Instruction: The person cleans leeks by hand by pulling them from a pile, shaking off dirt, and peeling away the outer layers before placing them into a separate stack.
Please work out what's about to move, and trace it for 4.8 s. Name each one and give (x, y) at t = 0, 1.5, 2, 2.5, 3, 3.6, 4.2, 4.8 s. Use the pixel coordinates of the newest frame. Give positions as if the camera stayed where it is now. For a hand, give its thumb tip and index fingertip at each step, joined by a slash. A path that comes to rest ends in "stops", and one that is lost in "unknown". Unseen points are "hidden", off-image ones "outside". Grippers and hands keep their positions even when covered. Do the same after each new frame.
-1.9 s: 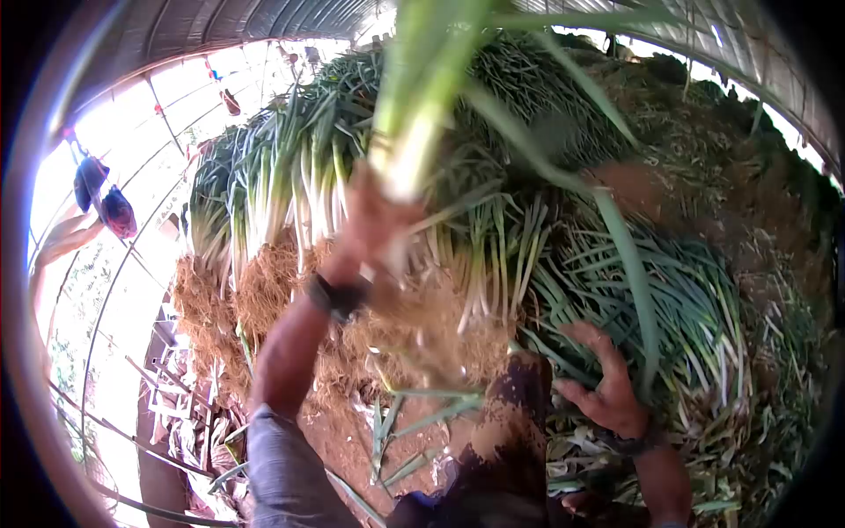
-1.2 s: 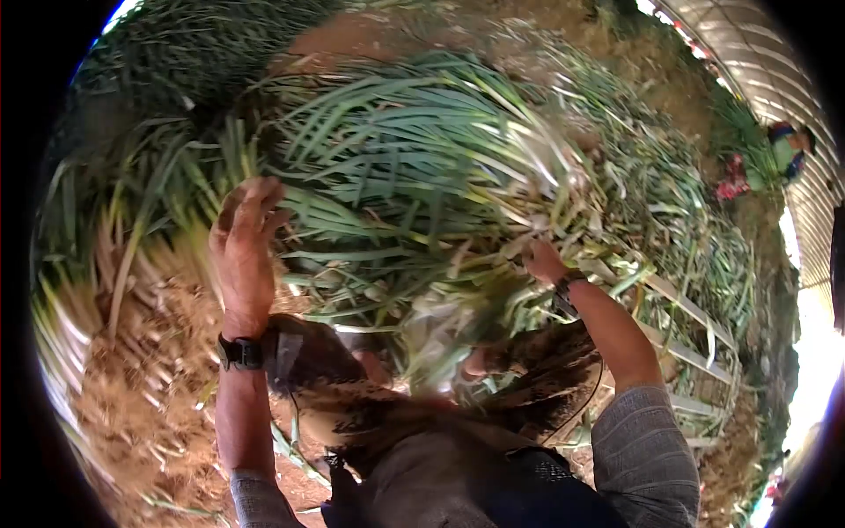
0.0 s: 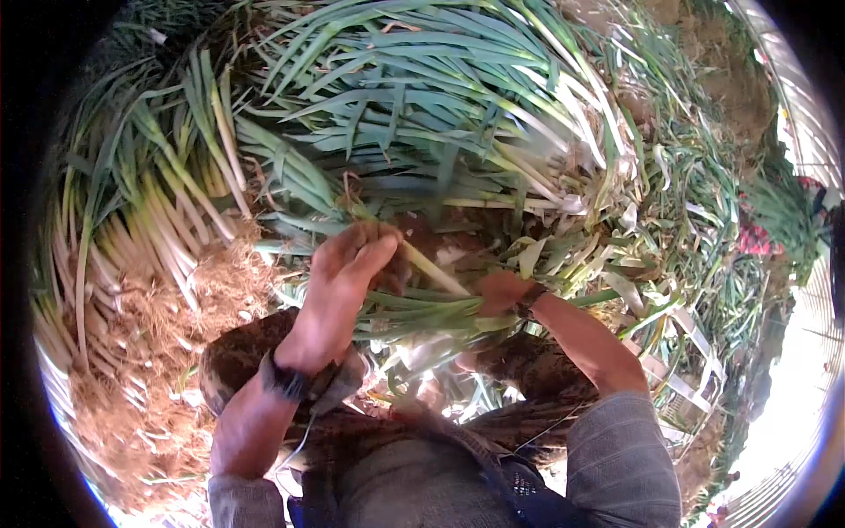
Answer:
bunch of leeks: (370, 227) (480, 260) (303, 277) (307, 242) (334, 282) (249, 250) (304, 267) (304, 247)
single leek: hidden hidden hidden (426, 269) (415, 320) (546, 314) (453, 265) hidden
left hand: (392, 237)/(399, 231) (548, 276)/(524, 307) (352, 231)/(346, 264) (332, 206)/(335, 227) (370, 263)/(366, 293) (235, 209)/(260, 224) (331, 254)/(356, 258) (304, 211)/(309, 224)
right hand: (477, 311)/(474, 292) (555, 357)/(568, 281) (485, 374)/(481, 365) (563, 318)/(557, 313) (409, 367)/(410, 330) (536, 318)/(546, 303) (452, 331)/(455, 284) (436, 487)/(435, 468)

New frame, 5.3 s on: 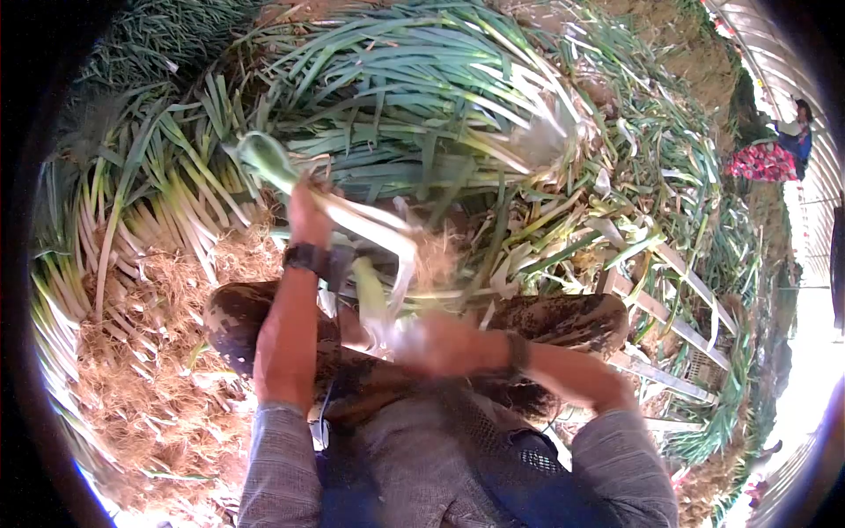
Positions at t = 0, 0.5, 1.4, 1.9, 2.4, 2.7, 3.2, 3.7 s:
bunch of leeks: (314, 201) (321, 216) (375, 224) (385, 239) (325, 232) (342, 233) (339, 229) (338, 240)
single leek: hidden hidden hidden hidden (499, 240) (499, 240) (563, 200) (565, 150)
left hand: (307, 169)/(314, 177) (331, 193)/(329, 203) (392, 206)/(389, 220) (400, 227)/(398, 237) (336, 217)/(333, 222) (357, 224)/(352, 227) (352, 216)/(350, 219) (350, 225)/(350, 231)
right hand: (412, 333)/(403, 332) (454, 297)/(453, 288) (408, 234)/(411, 228) (406, 269)/(413, 262) (526, 244)/(523, 238) (519, 239)/(511, 230) (579, 204)/(573, 191) (655, 147)/(661, 136)

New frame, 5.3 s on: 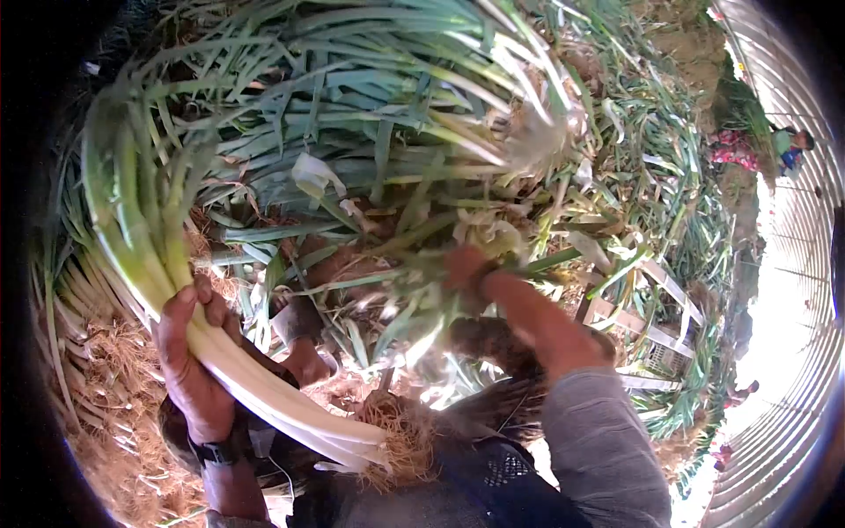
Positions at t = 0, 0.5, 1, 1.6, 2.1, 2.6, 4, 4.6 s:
bunch of leeks: (185, 317) (283, 350) (384, 444) hidden hidden hidden hidden hidden
bunch of leeks: hidden hidden hidden hidden hidden (455, 2) (455, 2) (456, 25)
left hand: (181, 292)/(191, 272) (325, 381)/(314, 327) (385, 482)/(353, 442) unknown
right hand: (453, 276)/(461, 266) (634, 238)/(640, 198) (418, 402)/(383, 360) (224, 527)/(154, 491) (397, 263)/(383, 230) (512, 175)/(514, 163) (505, 60)/(521, 31) (495, 85)/(509, 65)

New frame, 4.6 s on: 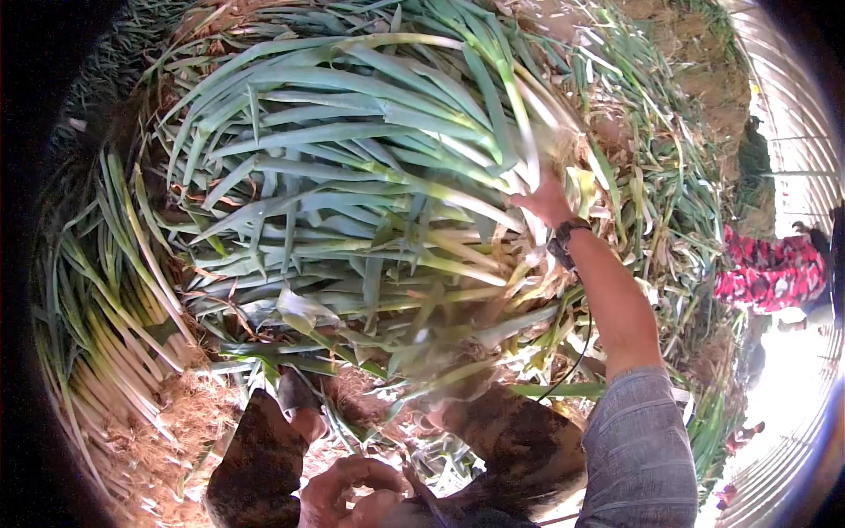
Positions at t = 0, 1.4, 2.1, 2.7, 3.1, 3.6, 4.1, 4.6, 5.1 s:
bunch of leeks: (456, 139) (367, 516) outside outside outside outside outside outside outside
left hand: (387, 497)/(387, 478) (379, 491)/(383, 467) (371, 436)/(378, 428) (383, 437)/(386, 429) (377, 437)/(384, 429) (408, 516)/(419, 494) (394, 467)/(393, 437) (338, 492)/(346, 465) (262, 395)/(262, 364)
right hand: (508, 195)/(529, 160) (412, 405)/(407, 390) (481, 522)/(479, 503) (421, 513)/(421, 494) (392, 513)/(396, 490) (414, 502)/(410, 487) (405, 520)/(405, 493) outside outside

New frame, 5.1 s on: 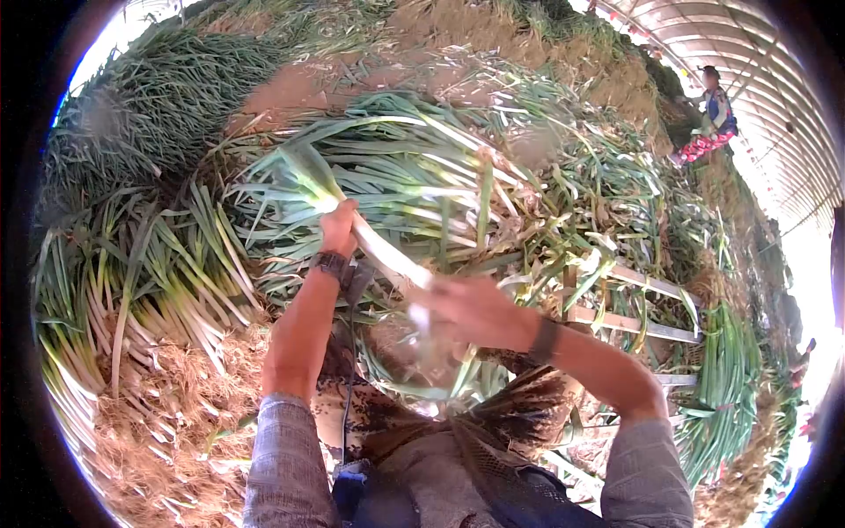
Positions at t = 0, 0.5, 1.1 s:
right hand: (432, 316)/(417, 289) (465, 299)/(467, 264) (446, 324)/(456, 312)

